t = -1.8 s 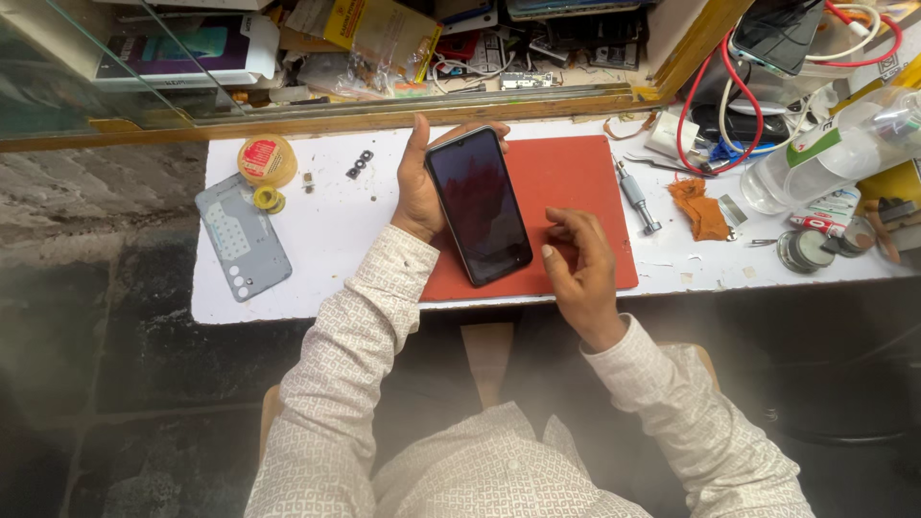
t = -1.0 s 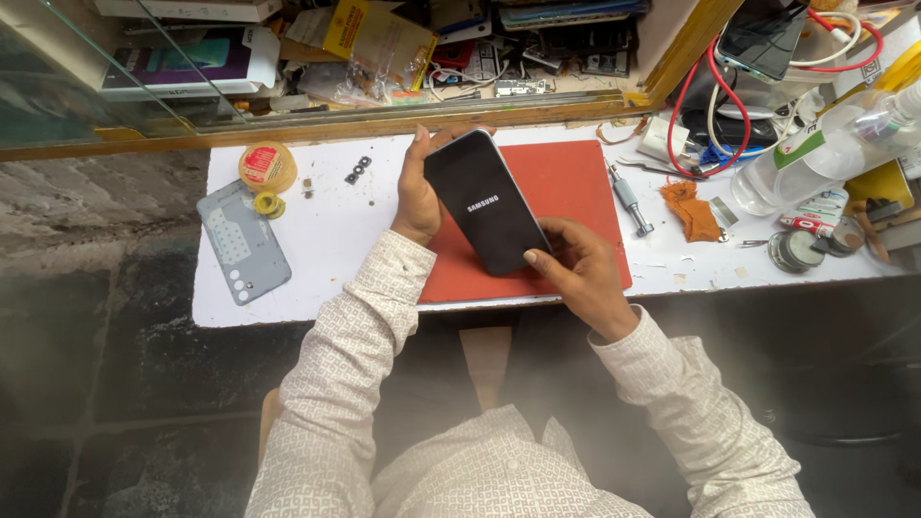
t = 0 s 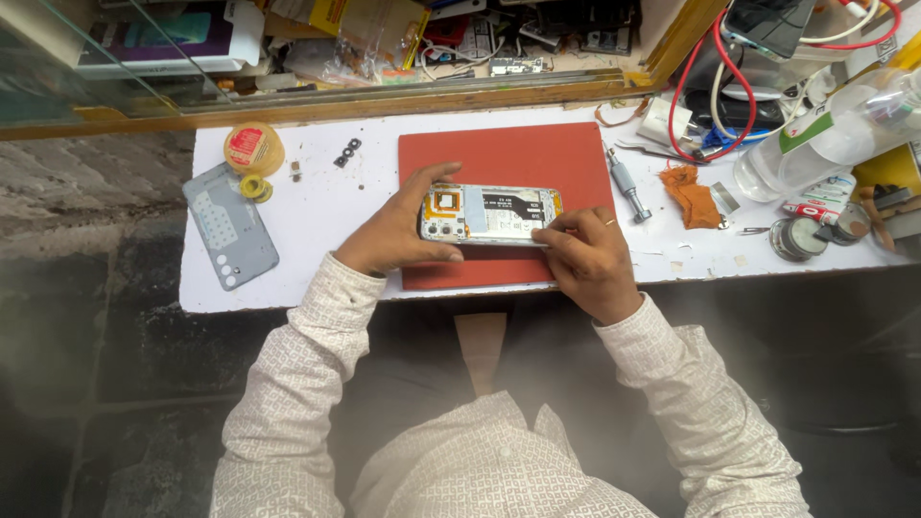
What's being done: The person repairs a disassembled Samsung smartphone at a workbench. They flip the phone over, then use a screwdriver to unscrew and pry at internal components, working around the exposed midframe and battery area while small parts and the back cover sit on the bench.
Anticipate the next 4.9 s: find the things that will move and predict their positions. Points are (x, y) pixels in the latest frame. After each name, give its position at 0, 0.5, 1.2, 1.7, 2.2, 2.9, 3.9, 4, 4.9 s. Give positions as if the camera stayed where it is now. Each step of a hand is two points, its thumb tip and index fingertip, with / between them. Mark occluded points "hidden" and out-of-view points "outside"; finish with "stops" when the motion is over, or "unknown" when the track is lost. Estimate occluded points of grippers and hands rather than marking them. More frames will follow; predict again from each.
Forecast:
gray precision screwdriver: (625, 184) (625, 184) (625, 184) (625, 184) (633, 184) (605, 225) (592, 219) (591, 217) (599, 222)
left hand: (464, 264)/(460, 162) (468, 273)/(455, 176) (470, 284)/(463, 193) (468, 260)/(450, 188) (470, 277)/(460, 194) stops
right hand: (553, 245)/(538, 235) (549, 254)/(554, 238) (601, 227)/(605, 213) (630, 200)/(650, 178) (637, 195)/(646, 191) (612, 238)/(610, 219) (596, 227)/(598, 219) (596, 225)/(601, 218) (596, 222)/(625, 204)

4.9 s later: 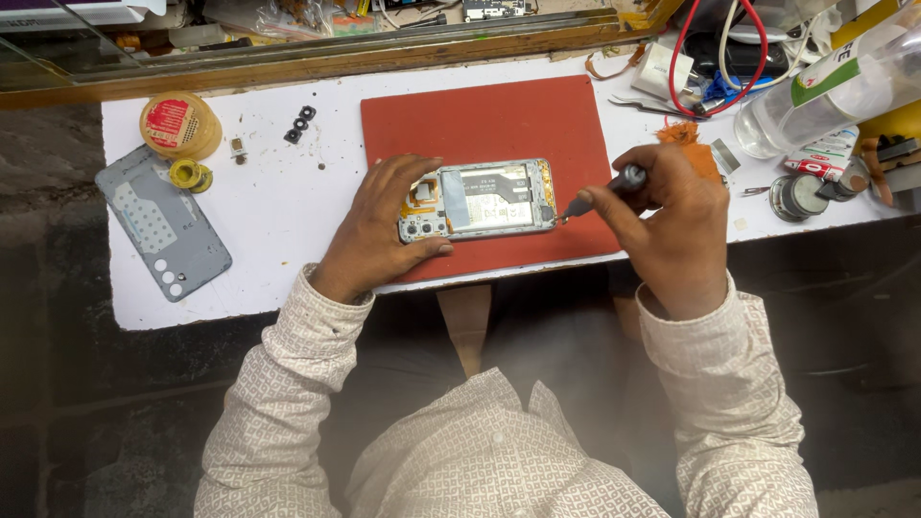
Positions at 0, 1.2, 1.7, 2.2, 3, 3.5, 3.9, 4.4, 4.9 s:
gray precision screwdriver: (599, 196) (585, 195) (569, 206) (588, 191) (579, 200) (580, 202) (581, 197) (570, 202) (596, 187)
left hand: (451, 256)/(436, 164) (453, 253)/(437, 161) (453, 253)/(439, 162) (453, 250)/(441, 160) (451, 257)/(437, 174) (448, 245)/(434, 168) (510, 254)/(506, 224) (537, 214)/(531, 211) (540, 208)/(532, 205)
right hand: (588, 190)/(619, 169) (566, 181)/(580, 173) (563, 227)/(553, 203) (566, 182)/(585, 163) (561, 200)/(578, 162) (561, 212)/(569, 186) (572, 217)/(568, 185) (573, 214)/(563, 193) (581, 200)/(589, 174)

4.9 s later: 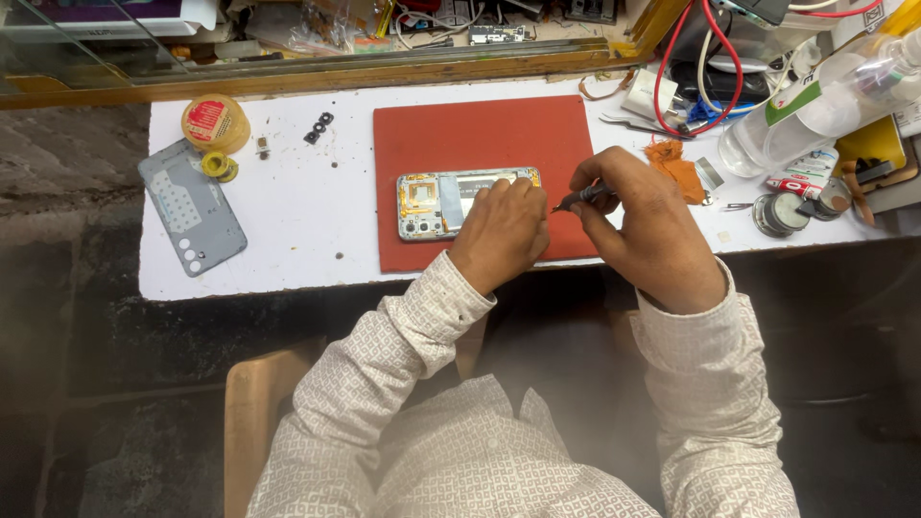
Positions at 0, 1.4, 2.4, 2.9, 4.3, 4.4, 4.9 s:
gray precision screwdriver: (586, 196) (618, 174) (738, 150) outside (584, 183) stops
left hand: (539, 221)/(532, 218) (385, 178)/(374, 177) (322, 202)/(311, 199) (314, 209)/(307, 205) (423, 215)/(409, 197) (417, 209)/(404, 194) (424, 224)/(408, 199)
right hand: (573, 209)/(580, 185) (605, 185)/(615, 163) (716, 160)/(762, 124) outside (568, 189)/(581, 153) stops

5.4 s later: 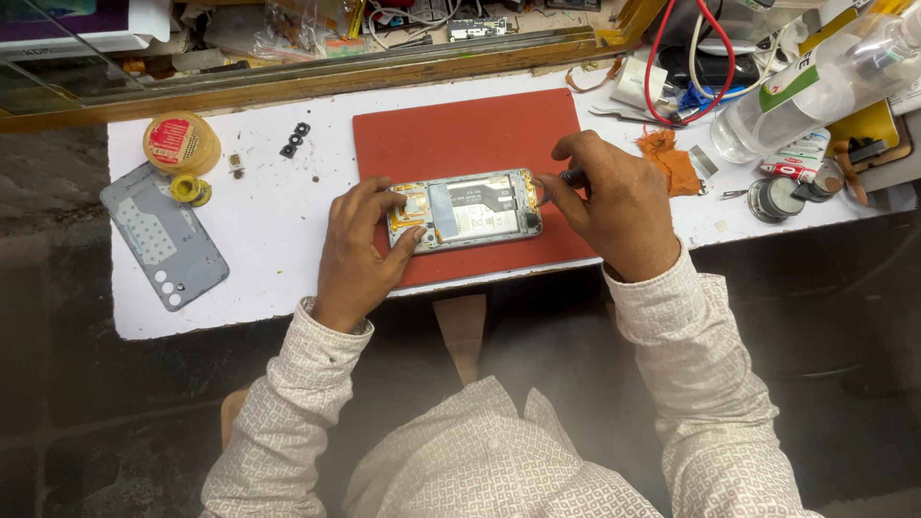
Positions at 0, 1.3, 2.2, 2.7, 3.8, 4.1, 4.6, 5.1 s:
gray precision screwdriver: (571, 178) (571, 172) (553, 176) (561, 172) (560, 178) (568, 171) (570, 188) (509, 203)
left hand: (420, 233)/(400, 203) (442, 261)/(404, 199) (444, 257)/(410, 193) (444, 246)/(409, 189) (437, 237)/(406, 189) stops
right hand: (537, 179)/(561, 152) (538, 176)/(564, 153) (544, 192)/(536, 164) (546, 187)/(544, 158) (549, 174)/(555, 150) (549, 176)/(566, 145) (567, 200)/(562, 180) (508, 216)/(506, 195)

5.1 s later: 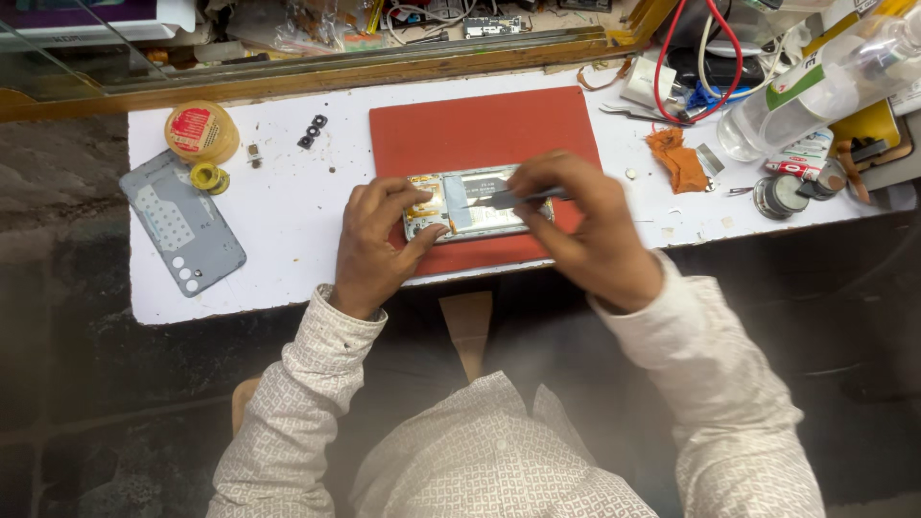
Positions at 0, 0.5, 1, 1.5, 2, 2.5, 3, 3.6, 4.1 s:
gray precision screwdriver: (521, 197) (546, 169) (595, 164) (592, 166) (567, 154) (565, 155) (561, 154) (564, 155) (570, 148)
left hand: (442, 232)/(424, 199) (398, 198)/(391, 201) (326, 205)/(318, 202) (331, 204)/(319, 206) (296, 186)/(299, 194) (252, 190)/(264, 185) (273, 184)/(268, 177) (278, 183)/(273, 176) (280, 184)/(274, 178)
right hand: (519, 210)/(518, 189) (531, 181)/(546, 151) (586, 168)/(600, 135) (581, 171)/(593, 139) (535, 158)/(559, 140) (552, 161)/(551, 145) (548, 163)/(555, 130) (548, 160)/(548, 133) (550, 147)/(567, 126)

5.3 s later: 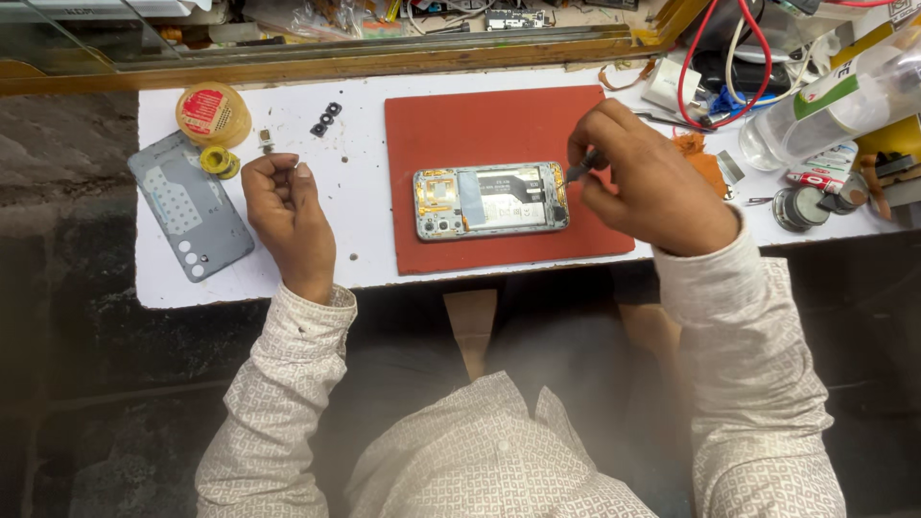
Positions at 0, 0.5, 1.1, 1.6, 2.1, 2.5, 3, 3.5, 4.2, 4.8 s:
gray precision screwdriver: (587, 165) (597, 174) (620, 152) (607, 159) (611, 141) (600, 143) (594, 145) (556, 132) (566, 126) (565, 132)
left hand: (301, 169)/(294, 164) (305, 170)/(298, 167) (449, 206)/(432, 188) (534, 186)/(526, 177) (415, 192)/(406, 184) (287, 197)/(279, 204) (302, 198)/(296, 203) (314, 196)/(307, 198) (385, 219)/(343, 172) (329, 195)/(263, 161)
right hand: (576, 173)/(583, 147) (592, 189)/(589, 167) (609, 165)/(638, 144) (595, 171)/(624, 141) (599, 149)/(624, 119) (589, 146)/(607, 121) (579, 146)/(596, 124) (531, 131)/(550, 120) (537, 136)/(561, 113) (544, 142)/(554, 112)

